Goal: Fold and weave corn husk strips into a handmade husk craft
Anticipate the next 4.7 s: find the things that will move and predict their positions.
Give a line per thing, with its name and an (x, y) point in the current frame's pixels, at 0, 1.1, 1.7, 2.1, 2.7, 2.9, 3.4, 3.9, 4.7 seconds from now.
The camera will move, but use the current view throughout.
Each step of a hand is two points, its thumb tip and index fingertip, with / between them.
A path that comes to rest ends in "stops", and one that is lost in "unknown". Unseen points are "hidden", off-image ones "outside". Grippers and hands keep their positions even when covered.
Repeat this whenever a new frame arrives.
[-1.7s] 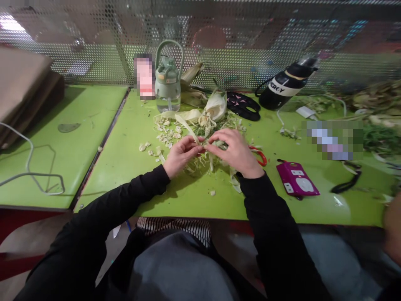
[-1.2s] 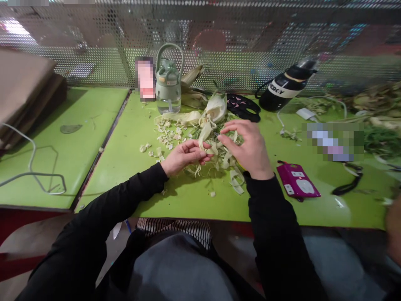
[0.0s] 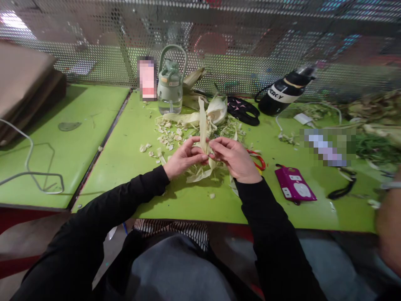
left hand: (209, 157)/(205, 141) (205, 146)/(203, 150) (203, 151)/(201, 148) (199, 144)/(203, 145) (203, 148)/(202, 144) (197, 141)/(196, 138) (203, 146)/(201, 144) (204, 147)/(199, 145) (205, 155)/(199, 144)
right hand: (206, 142)/(210, 148) (201, 152)/(198, 154) (202, 153)/(198, 152) (205, 151)/(201, 150) (204, 141)/(207, 147) (195, 151)/(197, 152) (206, 142)/(207, 146) (214, 134)/(208, 141) (213, 136)/(216, 141)

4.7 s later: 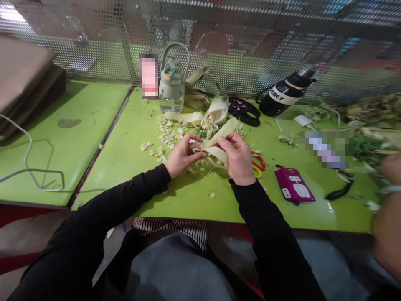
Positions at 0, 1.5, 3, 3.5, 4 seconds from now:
knotted corn husk strips: (207, 146) (204, 148) (203, 151) (195, 150) (194, 150)
left hand: (207, 155)/(200, 144) (199, 149)/(200, 150) (203, 153)/(196, 151) (201, 152)/(196, 148) (204, 149)/(195, 148)
right hand: (216, 136)/(218, 140) (203, 150)/(201, 147) (207, 141)/(208, 142) (200, 150)/(195, 148) (196, 154)/(192, 150)

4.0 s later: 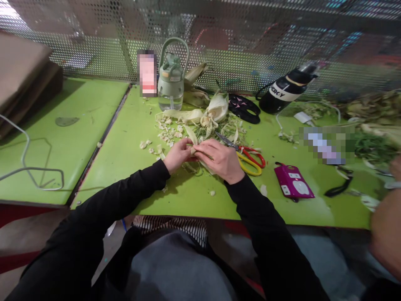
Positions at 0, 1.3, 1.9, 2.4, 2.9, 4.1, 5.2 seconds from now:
knotted corn husk strips: (194, 148) (200, 149) (200, 148) (204, 149) (203, 148) (203, 147) (202, 144)
left hand: (204, 147)/(195, 146) (200, 148)/(198, 145) (201, 148)/(203, 144) (203, 151)/(198, 148) (199, 150)/(195, 144) (203, 152)/(200, 145) (200, 144)/(196, 143)
right hand: (196, 152)/(192, 148) (203, 147)/(198, 147) (205, 145)/(203, 146) (206, 144)/(207, 146) (206, 144)/(207, 147) (205, 146)/(211, 142) (205, 145)/(210, 141)

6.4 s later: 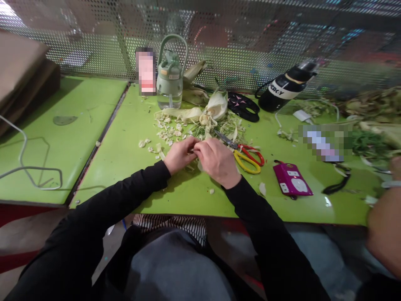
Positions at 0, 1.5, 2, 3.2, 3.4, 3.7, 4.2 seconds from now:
knotted corn husk strips: (199, 150) (207, 148) (202, 150) (205, 148) (206, 147) (205, 144) (204, 142)
left hand: (195, 153)/(199, 148) (208, 153)/(205, 144) (207, 147)/(204, 148) (207, 149)/(205, 143) (210, 145)/(208, 152) (209, 145)/(203, 156) (197, 135)/(200, 144)
right hand: (194, 149)/(196, 152) (209, 138)/(209, 138) (208, 138)/(207, 147) (218, 151)/(218, 157) (209, 138)/(202, 149) (206, 137)/(208, 148) (209, 138)/(211, 144)

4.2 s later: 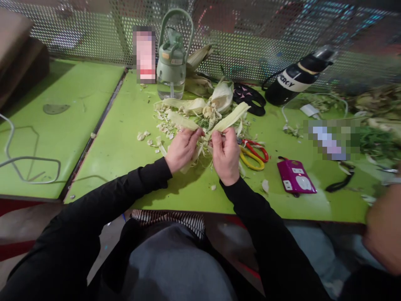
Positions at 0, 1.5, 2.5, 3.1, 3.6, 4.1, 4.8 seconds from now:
knotted corn husk strips: (207, 135) (209, 144) (208, 155) (205, 139) (204, 137) (207, 137) (206, 139)
left hand: (200, 128)/(203, 138) (216, 148)/(206, 154) (209, 154)/(213, 167) (202, 133)/(203, 146) (200, 131)/(195, 144) (203, 143)/(206, 140) (205, 135)/(202, 142)
right hand: (213, 131)/(215, 138) (217, 132)/(217, 141) (200, 137)/(204, 147) (203, 140)/(204, 139) (208, 136)/(209, 143) (208, 140)/(210, 144) (204, 142)/(206, 144)

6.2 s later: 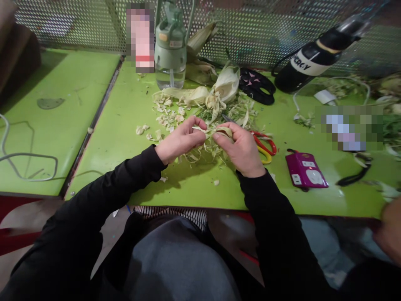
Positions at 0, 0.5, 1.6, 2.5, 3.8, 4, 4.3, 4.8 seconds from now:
knotted corn husk strips: (210, 132) (210, 130) (206, 134) (211, 150) (206, 135) (206, 136) (207, 135) (212, 135)
left hand: (203, 138)/(205, 129) (207, 131)/(206, 137) (203, 139)/(200, 134) (214, 157)/(210, 159) (199, 139)/(207, 137) (201, 139)/(206, 137) (206, 138)/(204, 135) (209, 136)/(205, 132)
right hand: (211, 134)/(215, 135) (209, 133)/(213, 131) (206, 138)/(209, 140) (213, 125)/(210, 132) (208, 134)/(211, 136) (207, 135)/(210, 138) (209, 132)/(211, 137) (216, 130)/(218, 139)

